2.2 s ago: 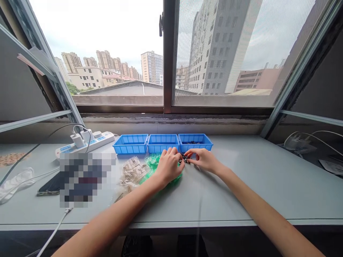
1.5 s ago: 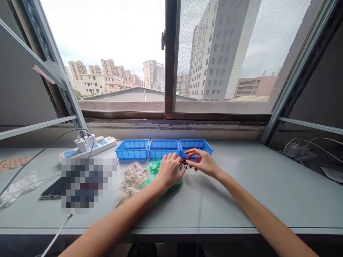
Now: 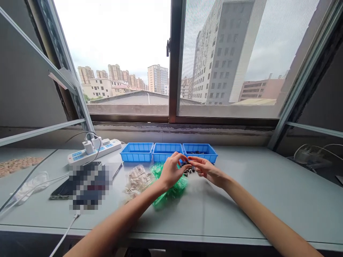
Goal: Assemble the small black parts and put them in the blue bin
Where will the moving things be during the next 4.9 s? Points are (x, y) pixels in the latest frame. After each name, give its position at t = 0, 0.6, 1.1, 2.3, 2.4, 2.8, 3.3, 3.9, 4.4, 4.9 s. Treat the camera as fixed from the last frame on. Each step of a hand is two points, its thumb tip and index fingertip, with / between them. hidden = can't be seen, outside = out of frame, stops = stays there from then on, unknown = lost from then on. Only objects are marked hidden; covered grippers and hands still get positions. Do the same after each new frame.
small black part: (189, 162) (191, 159) (190, 160) (190, 160) (190, 160) (190, 161) (191, 161) (192, 160) (191, 159) (120, 142)
right hand: (190, 163)/(186, 160) (191, 161)/(187, 158) (191, 163)/(189, 163) (190, 161)/(188, 158) (191, 161)/(188, 157) (190, 160)/(186, 154) (192, 161)/(186, 155) (194, 162)/(189, 156) (193, 162)/(188, 157) (122, 141)/(130, 134)

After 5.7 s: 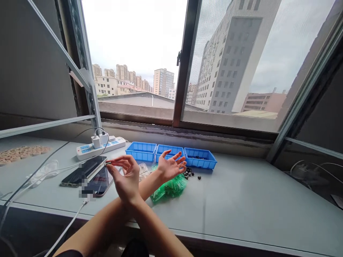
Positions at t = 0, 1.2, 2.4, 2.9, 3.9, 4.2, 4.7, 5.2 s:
small black part: (107, 163) (181, 156) (187, 162) (208, 150) (206, 155) hidden hidden hidden
left hand: (172, 152)/(179, 153) (179, 153)/(183, 156) (186, 165)/(184, 165) (186, 169)/(185, 168) (187, 172)/(185, 171) (187, 172)/(185, 172) (188, 176)/(187, 175) (188, 178)/(187, 178)
right hand: (107, 166)/(116, 163) (181, 157)/(180, 152) (189, 166)/(185, 162) (209, 149)/(203, 151) (206, 156)/(203, 155) (206, 154)/(205, 147) (199, 180)/(196, 177) (195, 178)/(192, 179)

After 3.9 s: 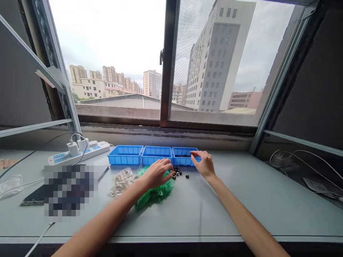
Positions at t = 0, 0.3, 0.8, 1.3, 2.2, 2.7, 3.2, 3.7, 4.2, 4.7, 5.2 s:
small black part: (187, 176) (187, 176) (186, 177) (181, 177) (175, 167) (173, 164) (196, 152) hidden hidden hidden hidden
small black part: hidden hidden hidden hidden hidden hidden hidden hidden (179, 173) (172, 174) (175, 163)
left hand: (173, 173)/(171, 172) (173, 174)/(172, 173) (174, 177)/(173, 177) (174, 179)/(173, 179) (175, 169)/(173, 167) (173, 165)/(172, 165) (174, 174)/(172, 174) (173, 175)/(171, 177) (173, 172)/(173, 175) (159, 153)/(167, 161) (163, 155)/(168, 159)
right hand: (192, 155)/(190, 154) (191, 153)/(191, 145) (186, 181)/(183, 178) (182, 179)/(179, 180) (174, 168)/(174, 162) (172, 168)/(170, 163) (194, 149)/(194, 152) (183, 157)/(181, 155) (181, 175)/(178, 174) (172, 176)/(174, 176) (174, 164)/(173, 166)

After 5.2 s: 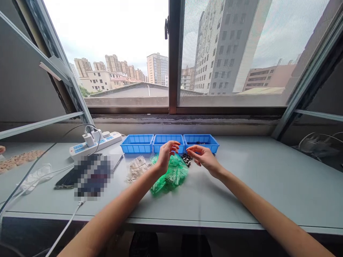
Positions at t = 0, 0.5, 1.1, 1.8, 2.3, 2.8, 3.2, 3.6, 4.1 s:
small black part: (188, 150) (189, 148) (184, 148) (192, 145) (204, 141) (210, 137) hidden hidden hidden
left hand: (174, 141)/(179, 146) (190, 149)/(188, 149) (186, 147)/(186, 153) (183, 148)/(185, 148) (176, 144)/(179, 145) (178, 147)/(182, 149) (178, 147)/(182, 149) (178, 147)/(182, 148) (176, 149)/(180, 155)
right hand: (186, 150)/(185, 152) (188, 148)/(185, 146) (184, 153)/(182, 148) (190, 143)/(189, 146) (202, 138)/(203, 140) (208, 135)/(208, 136) (200, 142)/(201, 136) (203, 143)/(204, 134) (192, 155)/(186, 152)

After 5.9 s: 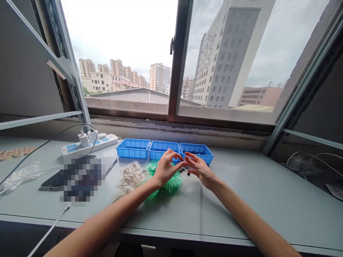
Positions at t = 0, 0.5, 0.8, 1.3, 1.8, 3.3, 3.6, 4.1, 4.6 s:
small black part: (185, 160) (184, 158) (183, 157) (182, 156) (202, 151) hidden hidden hidden hidden
small black part: hidden hidden hidden hidden hidden (188, 170) (187, 167) (185, 167) (184, 162)
left hand: (188, 161)/(182, 162) (185, 160)/(182, 160) (183, 158)/(183, 156) (183, 156)/(183, 158) (182, 155)/(183, 158) (186, 164)/(182, 166) (183, 159)/(180, 165) (184, 169)/(180, 171) (180, 165)/(178, 166)
right hand: (185, 157)/(183, 153) (184, 157)/(183, 153) (183, 158)/(183, 153) (179, 160)/(178, 155) (200, 148)/(199, 149) (188, 172)/(187, 170) (189, 171)/(186, 169) (188, 170)/(184, 167) (185, 162)/(183, 156)

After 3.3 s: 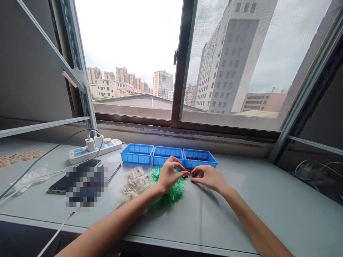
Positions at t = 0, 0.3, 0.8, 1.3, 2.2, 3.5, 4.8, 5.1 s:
small black part: (192, 176) (191, 174) (189, 174) (188, 168) (186, 165) (188, 163) (200, 159) (200, 158)
left hand: (190, 171)/(186, 173) (187, 165)/(184, 172) (188, 176)/(184, 178) (184, 171)/(182, 172) (183, 166)/(184, 167) (187, 168)/(187, 164) (187, 167)/(183, 175) (186, 171)/(184, 176)
right hand: (192, 178)/(192, 177) (193, 177)/(190, 175) (192, 176)/(188, 174) (189, 168)/(187, 162) (185, 167)/(184, 163) (187, 164)/(186, 163) (197, 157)/(197, 157) (200, 159)/(198, 156)

